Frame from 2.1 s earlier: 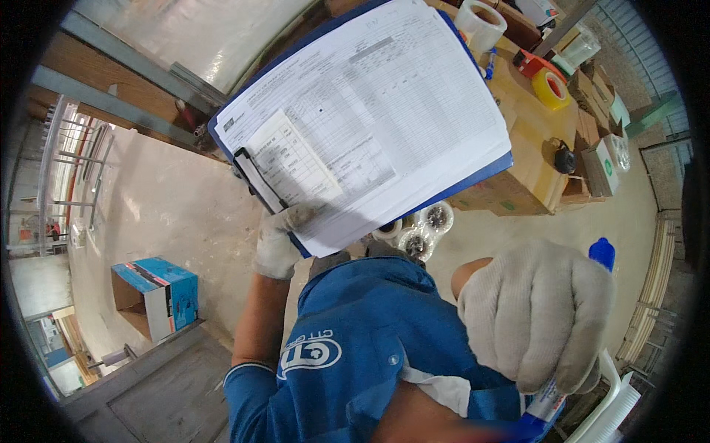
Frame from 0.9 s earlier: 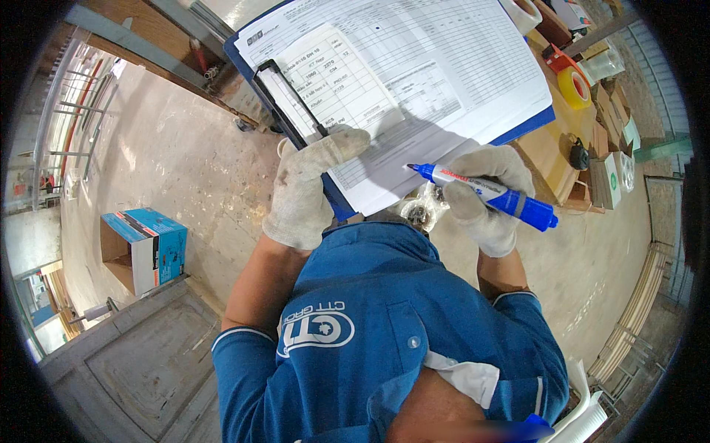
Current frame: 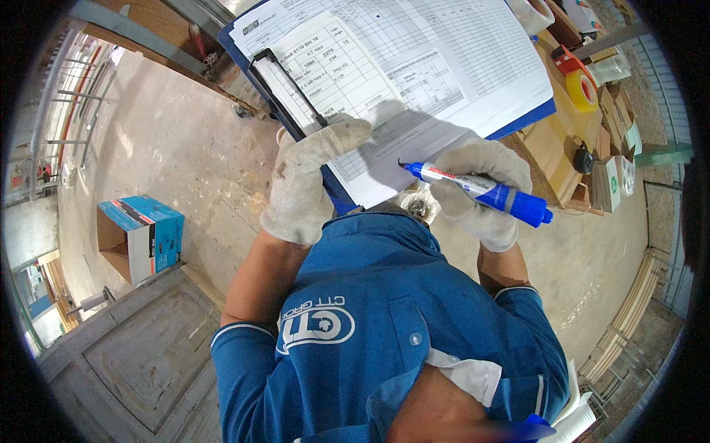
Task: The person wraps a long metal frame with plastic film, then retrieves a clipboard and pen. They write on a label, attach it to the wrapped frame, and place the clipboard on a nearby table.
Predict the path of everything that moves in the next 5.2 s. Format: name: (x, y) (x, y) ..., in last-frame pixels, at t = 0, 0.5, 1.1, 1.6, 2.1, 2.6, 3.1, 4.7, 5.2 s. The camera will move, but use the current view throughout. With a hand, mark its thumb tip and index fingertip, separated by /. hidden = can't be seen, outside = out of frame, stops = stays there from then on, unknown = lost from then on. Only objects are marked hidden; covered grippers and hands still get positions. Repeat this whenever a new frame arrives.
blue and white marker: (479, 189) (485, 182) (480, 190) (537, 174) (552, 173) (483, 195) (478, 191) (489, 182) (484, 174)
left hand: (356, 135)/(362, 116) (357, 139)/(358, 113) (351, 144)/(350, 119) (351, 149)/(349, 118) (350, 144)/(349, 124) (352, 144)/(351, 123) (348, 143)/(350, 122) (341, 140)/(348, 122) (341, 135)/(342, 115)
right hand: (424, 189)/(440, 166) (436, 176)/(448, 160) (423, 187)/(441, 167) (519, 171)/(523, 140) (543, 180)/(540, 145) (441, 191)/(447, 173) (428, 185)/(436, 168) (446, 183)/(455, 163) (437, 171)/(445, 157)

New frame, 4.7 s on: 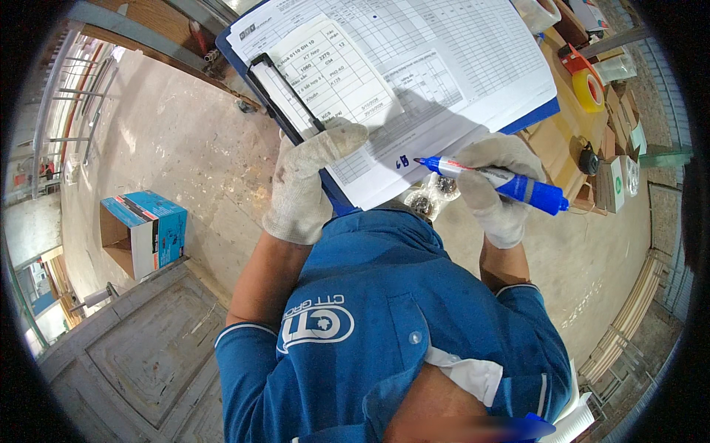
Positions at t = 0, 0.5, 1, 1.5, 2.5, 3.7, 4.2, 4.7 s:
blue clipboard with papers: (385, 73) (387, 67) (386, 67) (384, 68) (375, 77) (528, 43) outside outside
blue and white marker: (496, 181) (491, 172) (488, 168) (490, 174) (585, 154) (592, 273) (568, 258) (571, 213)
blue marker cap: (530, 427) (530, 427) (530, 427) (530, 427) (530, 427) (557, 269) (545, 241) (539, 189)
left hand: (347, 134)/(354, 115) (347, 129)/(348, 108) (359, 135)/(353, 101) (351, 132)/(348, 107) (340, 146)/(340, 112) (465, 48)/(463, 41) outside (507, 5)/(509, 16)
right hand: (453, 180)/(462, 160) (444, 168)/(452, 153) (441, 168)/(449, 147) (446, 171)/(453, 153) (595, 171)/(588, 129) (579, 289)/(596, 254) (559, 250)/(572, 243) (550, 196)/(569, 195)

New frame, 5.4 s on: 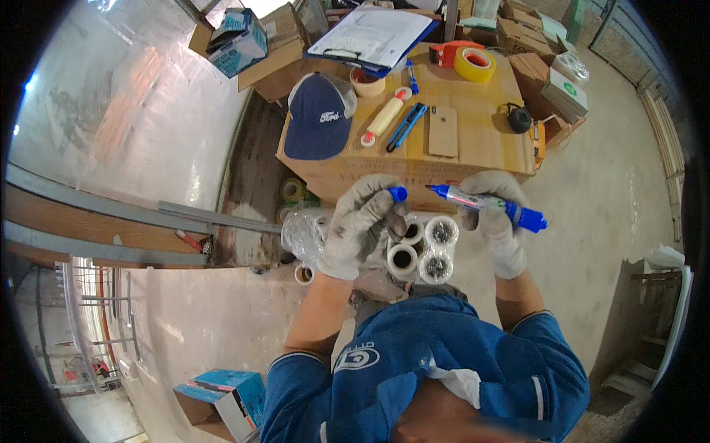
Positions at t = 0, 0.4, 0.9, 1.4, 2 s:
blue and white marker: (488, 205) (479, 207) (472, 219) (435, 211) (457, 126)
blue marker cap: (396, 195) (401, 206) (415, 228) (390, 223) (451, 104)
left hand: (385, 198)/(395, 187) (394, 207)/(400, 196) (421, 230)/(417, 220) (400, 229)/(395, 218) (350, 255)/(334, 234)
right hand: (483, 206)/(467, 188) (465, 207)/(464, 195) (454, 220)/(462, 216) (454, 211)/(449, 200) (457, 147)/(460, 142)

